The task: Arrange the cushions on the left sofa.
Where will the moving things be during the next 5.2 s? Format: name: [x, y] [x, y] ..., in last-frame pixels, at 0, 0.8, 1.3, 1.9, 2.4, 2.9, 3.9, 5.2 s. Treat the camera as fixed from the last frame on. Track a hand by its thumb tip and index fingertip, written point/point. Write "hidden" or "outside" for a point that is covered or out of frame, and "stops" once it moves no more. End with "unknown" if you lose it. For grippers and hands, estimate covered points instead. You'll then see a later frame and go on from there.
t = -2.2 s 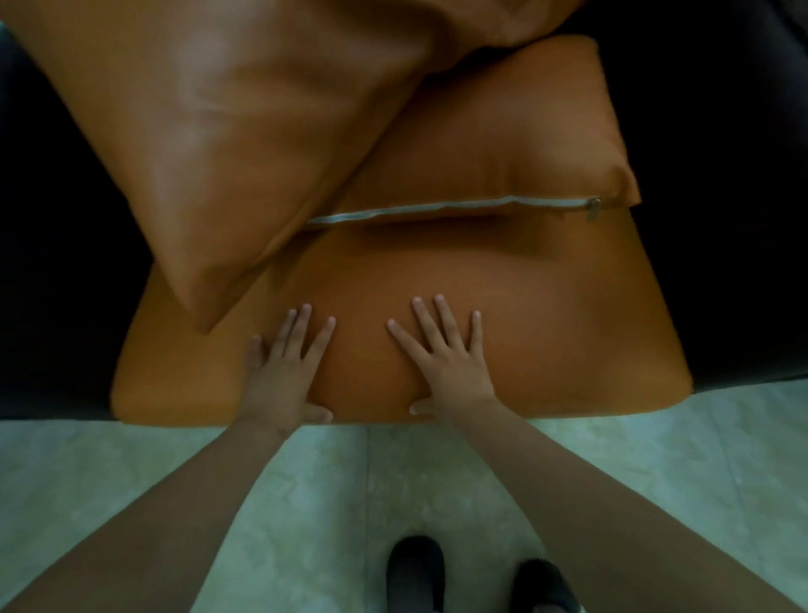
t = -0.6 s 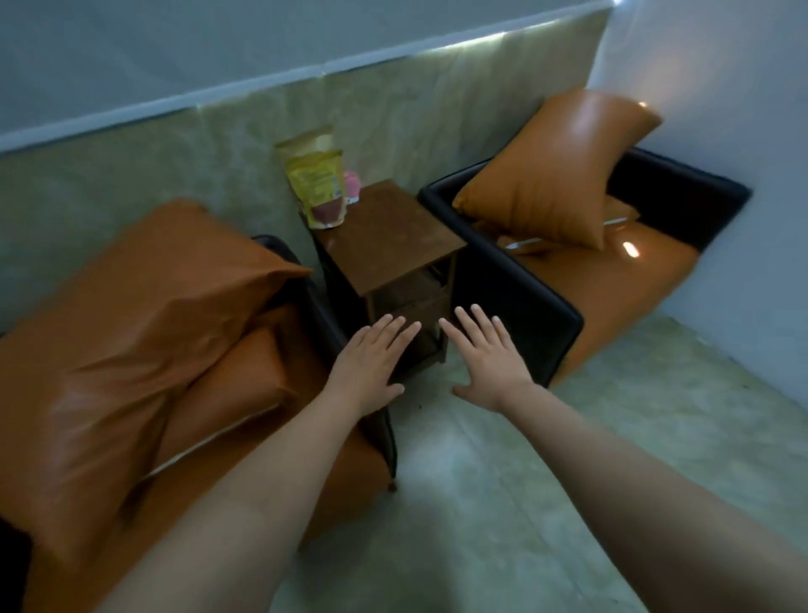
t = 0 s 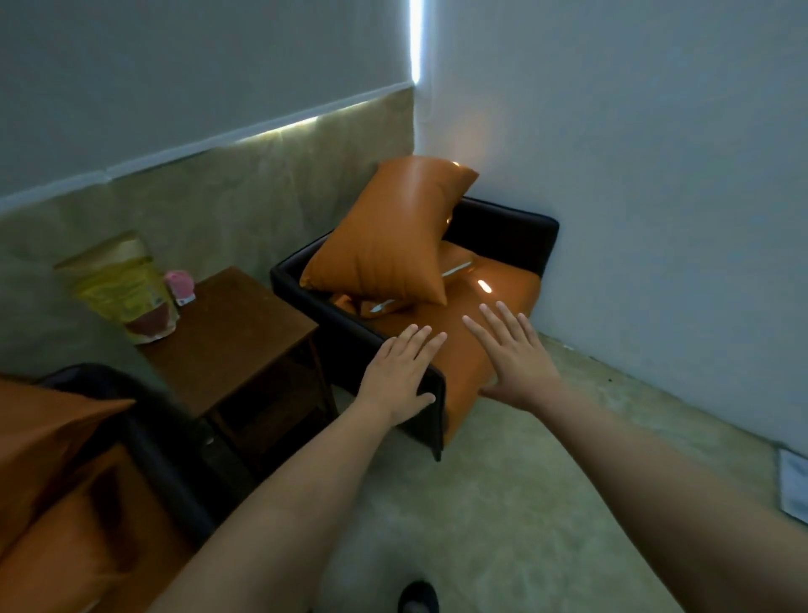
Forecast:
left hand: [438, 388]/[442, 324] [540, 308]/[521, 269] [532, 313]/[503, 283] [496, 342]/[463, 318] [486, 375]/[452, 350] [479, 384]/[450, 368] [463, 384]/[434, 366] [503, 340]/[485, 314]
right hand: [473, 384]/[467, 308] [593, 298]/[580, 246] [564, 299]/[538, 257] [513, 336]/[486, 306] [487, 375]/[461, 348] [480, 384]/[461, 357] [465, 382]/[447, 357] [510, 327]/[494, 308]

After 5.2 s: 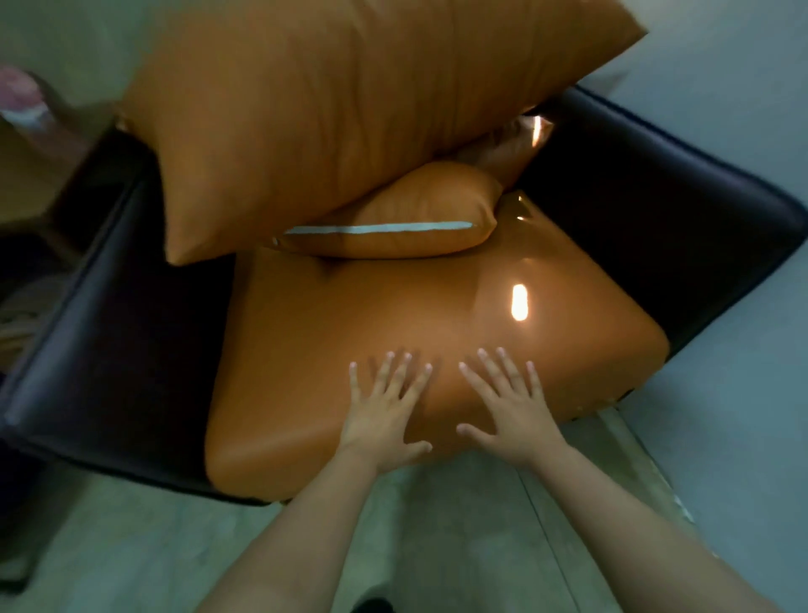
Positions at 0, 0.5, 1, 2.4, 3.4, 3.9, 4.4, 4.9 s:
left hand: [433, 439]/[427, 359] [227, 445]/[167, 228] unknown
right hand: [460, 423]/[464, 358] [312, 488]/[297, 253] unknown

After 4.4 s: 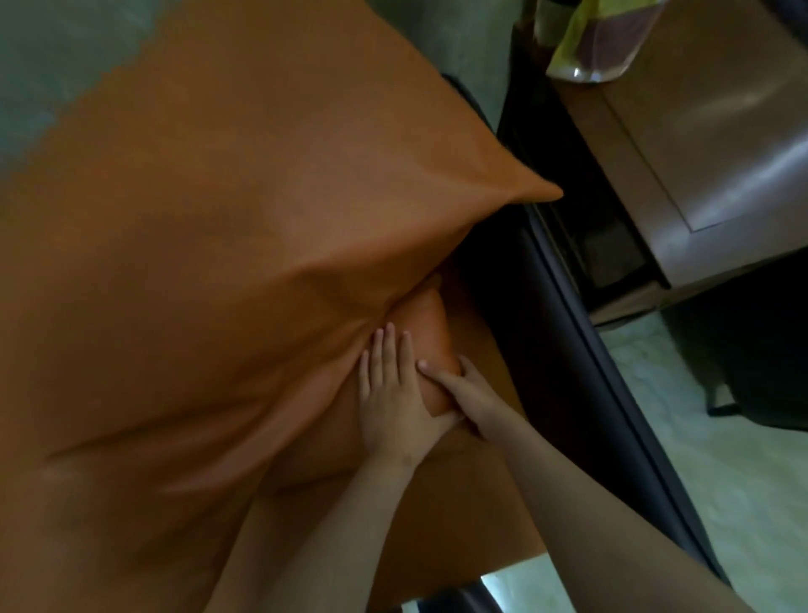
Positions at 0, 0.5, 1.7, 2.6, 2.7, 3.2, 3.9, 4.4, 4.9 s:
small orange zippered cushion: [366, 404] [316, 448] outside outside outside outside outside outside hidden
left hand: [465, 404]/[400, 326] [405, 505]/[334, 384] outside outside outside outside outside [168, 460]/[35, 375] [247, 204]/[201, 129]
right hand: [420, 362]/[448, 350] [341, 460]/[396, 423] outside outside/[95, 571] outside/[81, 582] outside outside [257, 430]/[294, 301] [270, 206]/[304, 144]

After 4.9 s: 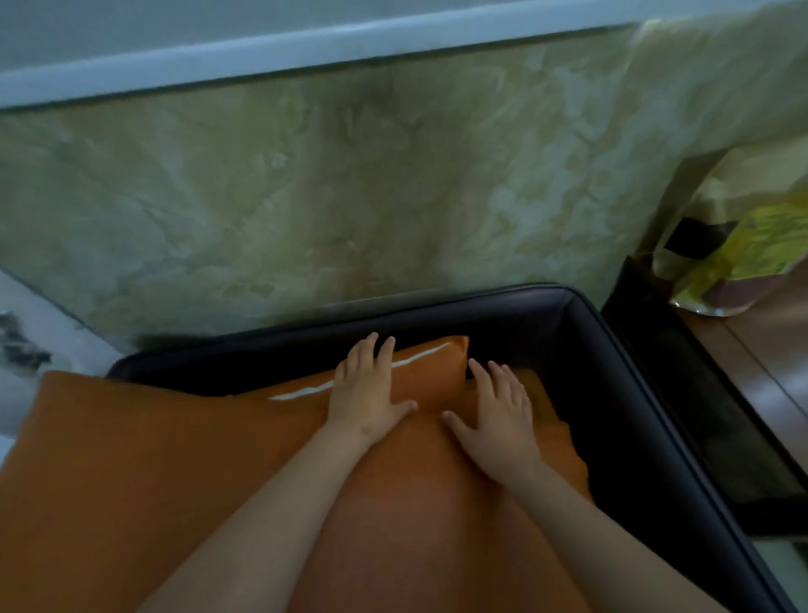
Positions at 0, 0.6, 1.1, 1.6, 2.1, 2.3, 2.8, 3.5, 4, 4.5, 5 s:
small orange zippered cushion: [366, 386] [341, 388] [338, 393] [416, 373] [530, 426] [540, 434] [497, 414] [531, 446] outside outside [721, 546]
left hand: [419, 397]/[390, 329] [422, 404]/[397, 348] [426, 411]/[404, 358] [496, 400]/[467, 329] [629, 504]/[581, 385] [639, 439]/[594, 384] [650, 397]/[627, 374] [638, 431]/[615, 386] outside/[742, 389] outside/[702, 555] outside/[586, 522]
right hand: [443, 404]/[475, 352] [430, 349]/[450, 345] [437, 360]/[457, 351] [517, 337]/[544, 344] [649, 470]/[682, 457] [641, 491]/[672, 467] [774, 470]/[711, 457] [625, 420]/[657, 426] outside outside outside/[802, 545]

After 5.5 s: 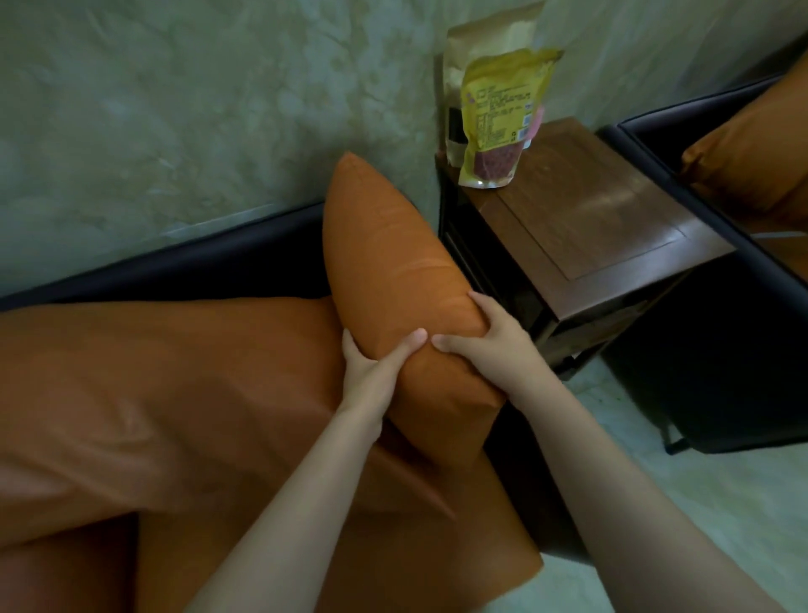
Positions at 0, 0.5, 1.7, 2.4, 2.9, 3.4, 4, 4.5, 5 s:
large orange leather cushion: [189, 411] [189, 411] [84, 375] [131, 383] [118, 373] [103, 330] [181, 330] [173, 342] [154, 349]
small orange zippered cushion: [407, 310] [430, 359] [418, 353] [421, 358] [436, 367] [457, 438] [457, 460] [451, 456] [453, 423]
left hand: [426, 329]/[355, 321] [461, 427]/[369, 398] [107, 379]/[125, 358] [307, 464]/[325, 365] [261, 411]/[276, 374] [277, 288]/[260, 268] [289, 305]/[278, 283] [292, 330]/[282, 272] [150, 398]/[106, 331]
right hand: [431, 332]/[470, 285] [469, 440]/[509, 374] [241, 411]/[235, 374] [363, 360]/[433, 274] [392, 359]/[465, 291] [411, 422]/[478, 345] [409, 431]/[446, 369] [381, 427]/[427, 348] [235, 403]/[212, 342]

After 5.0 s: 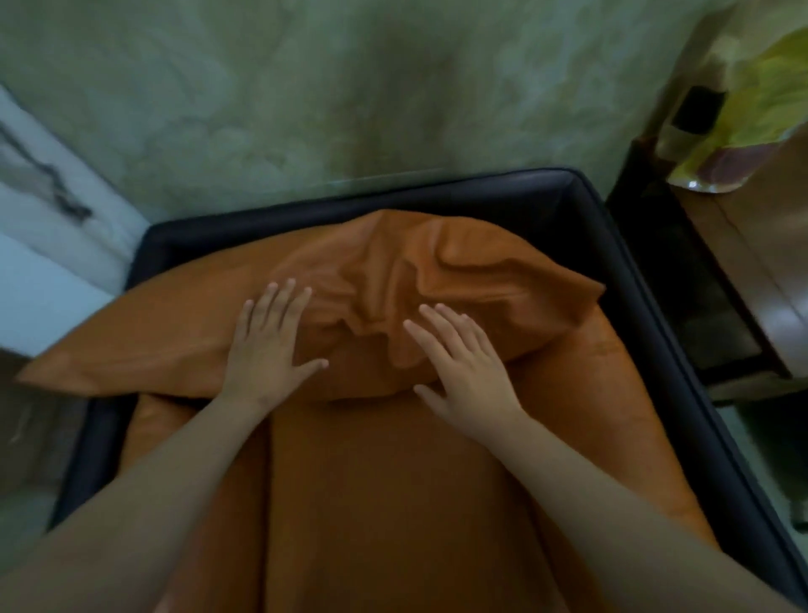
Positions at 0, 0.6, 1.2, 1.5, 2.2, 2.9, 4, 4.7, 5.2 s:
large orange leather cushion: [341, 310] [336, 307] [342, 270] [358, 284] [367, 281] [385, 275] [386, 278] [401, 264] [401, 264]
small orange zippered cushion: [208, 518] [208, 518] [208, 518] [208, 518] [208, 518] [208, 518] [208, 518] [208, 518] [213, 572]
left hand: [330, 357]/[304, 283] [247, 342]/[245, 304] [223, 241]/[214, 244] [258, 238]/[257, 236] [249, 229]/[248, 228] [292, 214]/[275, 199] [328, 245]/[295, 219] [228, 382]/[195, 328] outside/[77, 550]
right hand: [418, 386]/[411, 320] [427, 341]/[424, 284] [453, 203]/[464, 202] [448, 204]/[448, 202] [464, 211]/[487, 219] [441, 183]/[459, 165] [401, 225]/[410, 195] [269, 371]/[284, 323] [132, 580]/[192, 505]

